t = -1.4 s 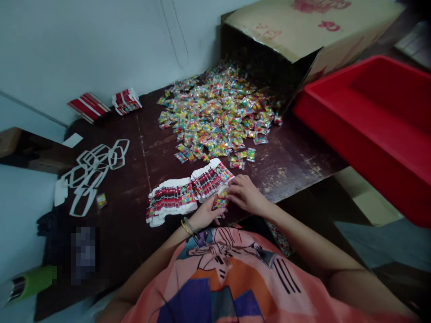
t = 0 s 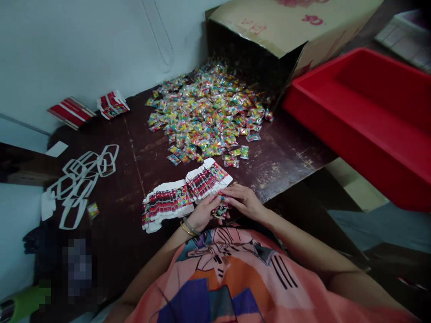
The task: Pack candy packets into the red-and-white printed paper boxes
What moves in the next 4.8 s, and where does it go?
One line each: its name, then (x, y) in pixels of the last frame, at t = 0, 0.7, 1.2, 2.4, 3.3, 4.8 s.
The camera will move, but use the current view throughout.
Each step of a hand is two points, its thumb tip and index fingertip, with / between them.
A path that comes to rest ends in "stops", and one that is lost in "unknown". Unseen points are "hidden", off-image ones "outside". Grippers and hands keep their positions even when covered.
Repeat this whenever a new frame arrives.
red-and-white printed paper box: (218, 174) (215, 175) (215, 208) (218, 225) (206, 228) (211, 202)
clear packet of colorful candy: (244, 153) (244, 153) (244, 153) (244, 153) (244, 153) (221, 201)
left hand: (224, 199)/(230, 195) (214, 195)/(221, 193) (225, 202)/(224, 203) (217, 212)/(219, 211) (207, 220)/(209, 203) (214, 204)/(214, 192)
right hand: (227, 199)/(220, 193) (227, 189)/(221, 188) (217, 204)/(221, 202) (222, 214)/(221, 209) (208, 217)/(203, 219) (228, 197)/(224, 196)

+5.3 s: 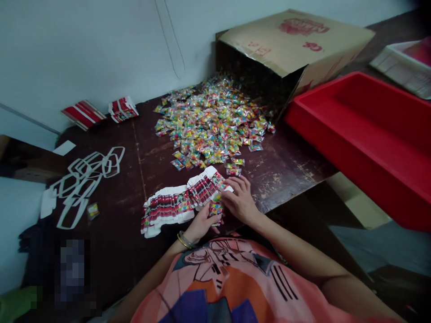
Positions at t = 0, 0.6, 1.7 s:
red-and-white printed paper box: (215, 211) (220, 214) (222, 220)
left hand: (223, 215)/(221, 202) (218, 210)/(224, 208) (228, 217)/(233, 210)
right hand: (222, 201)/(218, 198) (222, 210)/(216, 205) (228, 213)/(220, 206)

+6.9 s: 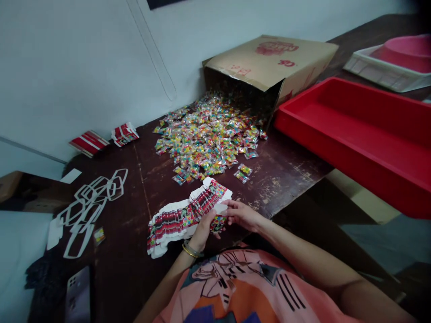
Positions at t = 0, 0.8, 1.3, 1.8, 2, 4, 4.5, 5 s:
red-and-white printed paper box: (218, 222) (237, 226) hidden hidden hidden hidden hidden hidden
red-and-white printed paper box: (217, 188) (217, 188) (218, 187) (225, 221) (226, 225) hidden (230, 220) (225, 223)
clear packet of colorful candy: (240, 177) (240, 177) (240, 177) (240, 177) (240, 177) (238, 200) (230, 209) hidden
left hand: (216, 211)/(224, 212) (228, 222)/(232, 211) (220, 216)/(223, 213) (227, 219)/(229, 214) (231, 232)/(231, 226) unknown
right hand: (222, 212)/(218, 207) (239, 216)/(232, 217) (221, 193)/(220, 184) (223, 216)/(221, 208) (222, 229)/(225, 223) (243, 220)/(238, 200) (235, 206)/(233, 205) (232, 212)/(225, 211)

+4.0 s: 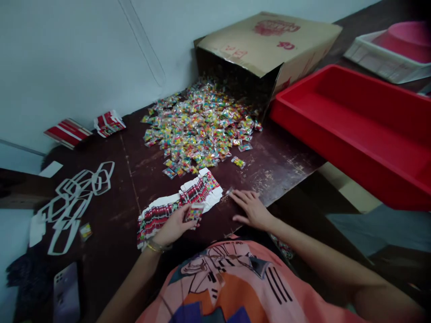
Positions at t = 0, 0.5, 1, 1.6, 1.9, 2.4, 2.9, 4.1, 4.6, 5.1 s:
red-and-white printed paper box: hidden (222, 215) (215, 219) (214, 217) (215, 215) (258, 222) hidden hidden hidden hidden
red-and-white printed paper box: (210, 182) (210, 182) (210, 182) (210, 182) (210, 182) (210, 182) (206, 181) (220, 223) (219, 216) (218, 236)
clear packet of colorful candy: (230, 193) (222, 203) hidden hidden hidden hidden hidden hidden hidden hidden
right hand: (235, 213)/(231, 193) (227, 201)/(225, 199) (223, 207)/(216, 206) (219, 209)/(213, 207) (219, 207)/(215, 205) (240, 210)/(235, 212) (212, 191)/(207, 188) (220, 202)/(223, 205) (217, 222)/(215, 217) (215, 227)/(210, 223)

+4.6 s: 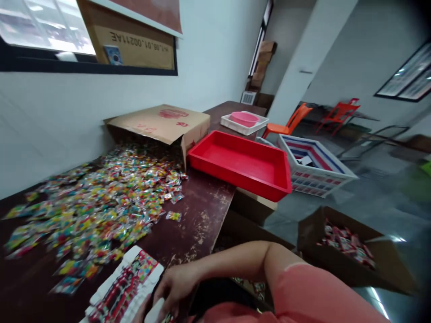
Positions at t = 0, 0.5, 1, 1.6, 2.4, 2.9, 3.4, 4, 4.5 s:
red-and-white printed paper box: (162, 313) outside outside (148, 318) (147, 313) hidden hidden hidden hidden
red-and-white printed paper box: (144, 265) (144, 265) (144, 265) (144, 265) (144, 265) (144, 265) (144, 265) (143, 271) outside
clear packet of colorful candy: (174, 216) (174, 216) (188, 248) (152, 291) hidden hidden hidden hidden hidden
right hand: outside/(156, 320) outside (184, 253)/(179, 249) (155, 288)/(155, 284) (154, 314)/(148, 310) unknown

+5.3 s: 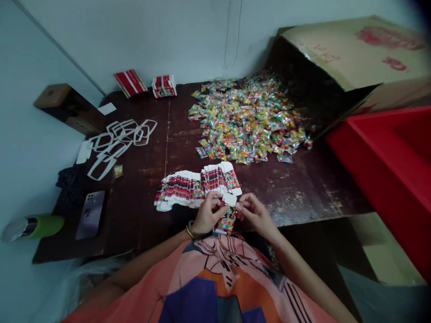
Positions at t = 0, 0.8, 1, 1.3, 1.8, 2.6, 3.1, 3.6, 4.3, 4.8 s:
red-and-white printed paper box: (226, 218) (224, 226) (224, 226) (222, 226) (222, 215) (222, 198) (224, 202) (227, 204) (228, 205) (296, 241)
clear packet of colorful candy: (285, 159) (285, 159) (285, 159) (285, 159) (283, 165) (234, 187) (234, 186) hidden hidden hidden
left hand: (229, 207)/(225, 198) (225, 215)/(228, 200) (224, 222)/(230, 204) (228, 227)/(233, 205) unknown
right hand: (237, 207)/(240, 205) (225, 212)/(225, 219) (226, 214)/(221, 215) (229, 228)/(218, 219) (280, 168)/(281, 161) (236, 189)/(237, 188) (235, 194)/(233, 192) (241, 196)/(236, 191) (236, 199)/(230, 195) (253, 208)/(248, 197)

